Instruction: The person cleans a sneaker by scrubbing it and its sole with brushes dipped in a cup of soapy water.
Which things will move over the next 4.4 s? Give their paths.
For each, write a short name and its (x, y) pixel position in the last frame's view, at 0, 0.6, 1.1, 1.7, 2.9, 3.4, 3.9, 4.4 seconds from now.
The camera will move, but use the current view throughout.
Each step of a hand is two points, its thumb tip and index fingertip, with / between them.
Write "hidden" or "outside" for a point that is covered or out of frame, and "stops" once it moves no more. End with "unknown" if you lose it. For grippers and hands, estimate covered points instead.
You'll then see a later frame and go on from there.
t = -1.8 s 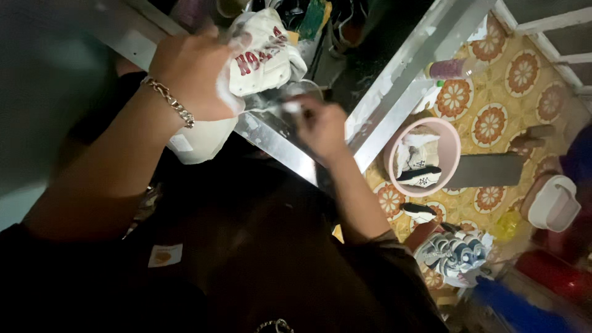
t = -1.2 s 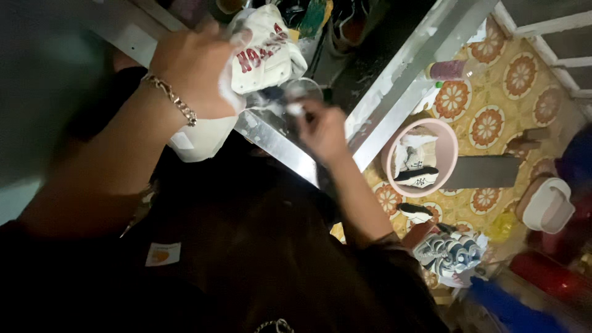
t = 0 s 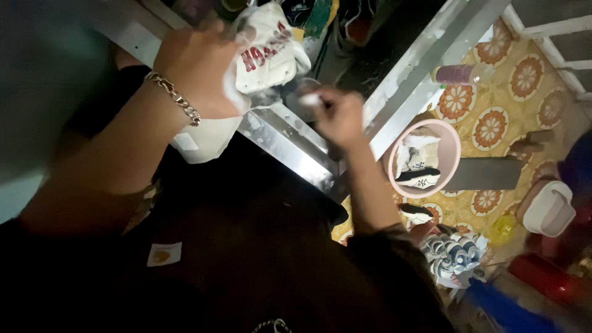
white sneaker with red lettering: (246, 76) (251, 82) (250, 77) (251, 71) (228, 70) (238, 98) (259, 109) (267, 121)
dark long-handled brush: (303, 98) (314, 94) (291, 106) (280, 102) (353, 77) (308, 104) (341, 93) (343, 44)
left hand: (241, 101)/(250, 43) (249, 117)/(258, 39) (248, 101)/(254, 38) (243, 93)/(249, 35) (214, 78)/(204, 42) (242, 136)/(167, 75) (279, 15)/(280, 23) (286, 10)/(249, 36)
right hand: (311, 97)/(302, 97) (316, 97)/(311, 95) (302, 119)/(291, 113) (286, 142)/(282, 100) (353, 110)/(356, 95) (316, 105)/(318, 109) (372, 77)/(368, 75) (453, 4)/outside

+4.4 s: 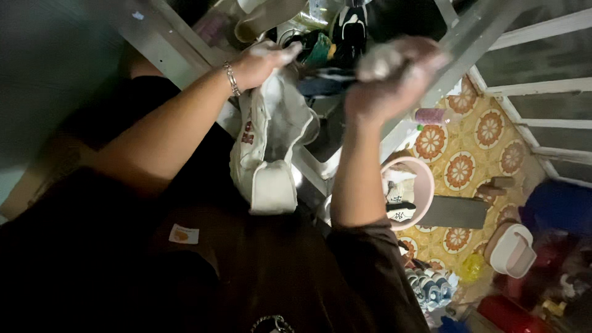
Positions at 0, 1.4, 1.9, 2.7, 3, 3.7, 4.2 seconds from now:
dark long-handled brush: (350, 80) (302, 70) (332, 65) (322, 65) (327, 67) (316, 70) (347, 69)
left hand: (300, 48)/(265, 65) (272, 74)/(294, 54) (292, 55)/(271, 78) (290, 49)/(263, 78) (282, 58)/(287, 56) (264, 69)/(281, 39) (268, 44)/(294, 72)
right hand: (436, 60)/(415, 49) (343, 26)/(343, 14) (388, 24)/(382, 24) (375, 15)/(374, 10) (374, 21)/(379, 17) (364, 28)/(361, 24) (394, 40)/(394, 39)

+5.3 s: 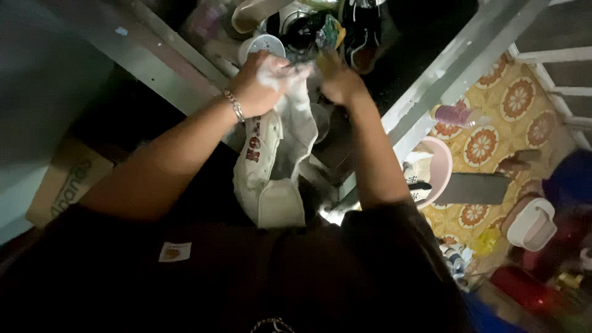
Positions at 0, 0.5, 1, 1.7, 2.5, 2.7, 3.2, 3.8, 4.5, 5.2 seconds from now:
white sneaker with red lettering: (276, 150) (278, 163) (280, 169) (275, 167) (274, 170) (275, 166) (276, 167) (274, 167) (274, 163) (272, 159)
dark long-handled brush: hidden (334, 102) (334, 102) hidden hidden hidden hidden hidden hidden (349, 98)
yellow scrub brush: (323, 65) (336, 86) (358, 123) (272, 122) (270, 123) (272, 109) (284, 100) (279, 130) (310, 72) hidden
left hand: (295, 74)/(300, 84) (307, 86)/(294, 88) (307, 88)/(273, 99) (261, 88)/(260, 91) (274, 82)/(269, 98) (273, 91)/(276, 95) (277, 85)/(283, 90) (265, 81)/(276, 91) (283, 118)/(294, 96) (274, 82)/(255, 92)
right hand: (327, 80)/(316, 60) (290, 125)/(285, 120) (385, 114)/(360, 99) (267, 105)/(288, 106) (268, 100)/(280, 105) (278, 87)/(284, 97) (289, 71)/(307, 85) (279, 110)/(279, 111) (310, 82)/(331, 65) (347, 83)/(348, 87)

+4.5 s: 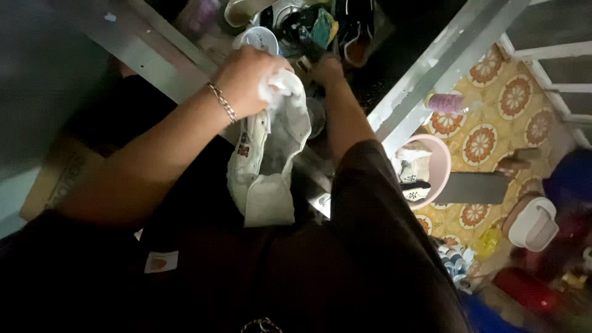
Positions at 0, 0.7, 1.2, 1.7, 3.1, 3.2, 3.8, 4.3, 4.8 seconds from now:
white sneaker with red lettering: (268, 148) (266, 140) (269, 144) (272, 145) (270, 151) (272, 151) (268, 159) (222, 95) (227, 112)
dark long-handled brush: hidden (345, 84) (377, 99) (304, 97) (313, 83) (336, 74) (346, 78) (326, 107) (325, 120)
yellow scrub brush: (307, 66) hidden hidden hidden hidden hidden hidden (305, 85) (305, 85)
left hand: (277, 101)/(288, 78) (266, 58)/(247, 70) (281, 31)/(296, 67) (299, 69)/(287, 78) (294, 84)/(298, 83) (289, 83)/(289, 75) (284, 51)/(268, 84) (168, 64)/(156, 28) (211, 110)/(267, 104)
right hand: (307, 76)/(329, 58) (343, 67)/(344, 72) (432, 111)/(409, 110) (297, 85)/(321, 113) (314, 75)/(345, 68) (365, 49)/(364, 64) (390, 50)/(381, 78) (330, 83)/(333, 78) (332, 126)/(335, 125)

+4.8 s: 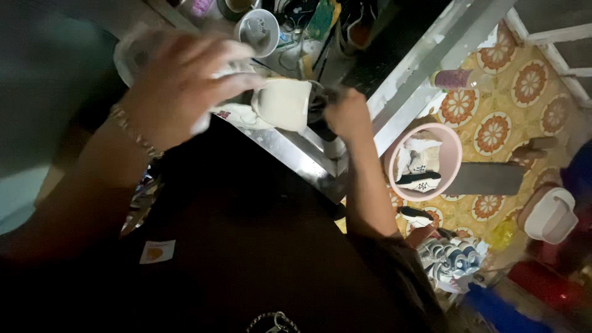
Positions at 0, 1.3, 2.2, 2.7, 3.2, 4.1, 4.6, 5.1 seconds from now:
white sneaker with red lettering: (222, 85) (205, 65) (215, 72) (229, 72) (222, 73) (258, 61) (269, 63) (301, 85)
yellow scrub brush: (306, 67) hidden hidden (358, 74) (325, 96) (374, 88) (338, 65) (332, 73)
left hand: (206, 85)/(260, 76) (291, 73)/(280, 61) (313, 81)/(282, 98) (319, 80)/(323, 89) (316, 71)/(296, 84) (306, 58)/(299, 64) (304, 88)/(316, 72) (301, 91)/(301, 80)
right hand: (332, 107)/(335, 106) (308, 72)/(306, 56) (307, 103)/(313, 84) (368, 62)/(366, 53) (342, 65)/(335, 80) (399, 75)/(380, 80) (360, 39)/(353, 70) (358, 44)/(349, 69)

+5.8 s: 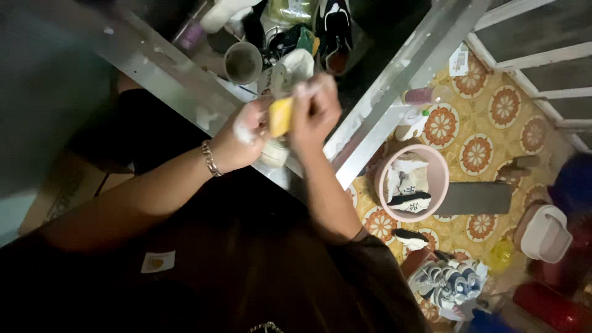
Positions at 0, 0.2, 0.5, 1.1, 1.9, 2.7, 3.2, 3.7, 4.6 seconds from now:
white sneaker with red lettering: (282, 102) (283, 100) (281, 103) (281, 110) (287, 109) (274, 118) (279, 109) (307, 58) (268, 46)
yellow scrub brush: (281, 117) (273, 122) (283, 122) (298, 117) (298, 124) (335, 113) (283, 161) (377, 98) hidden
left hand: (291, 123)/(299, 104) (293, 121)/(295, 103) (287, 126)/(299, 102) (289, 97)/(295, 87) (291, 107)/(299, 90) (244, 111)/(254, 90) (255, 102)/(257, 76) (276, 117)/(253, 33) (254, 83)/(235, 29)
right hand: (300, 81)/(300, 105) (293, 89)/(296, 111) (307, 94)/(306, 114) (319, 93)/(319, 114) (322, 98)/(319, 118) (354, 107)/(336, 95) (266, 158)/(284, 125) (355, 73)/(354, 60) (272, 110)/(281, 109)

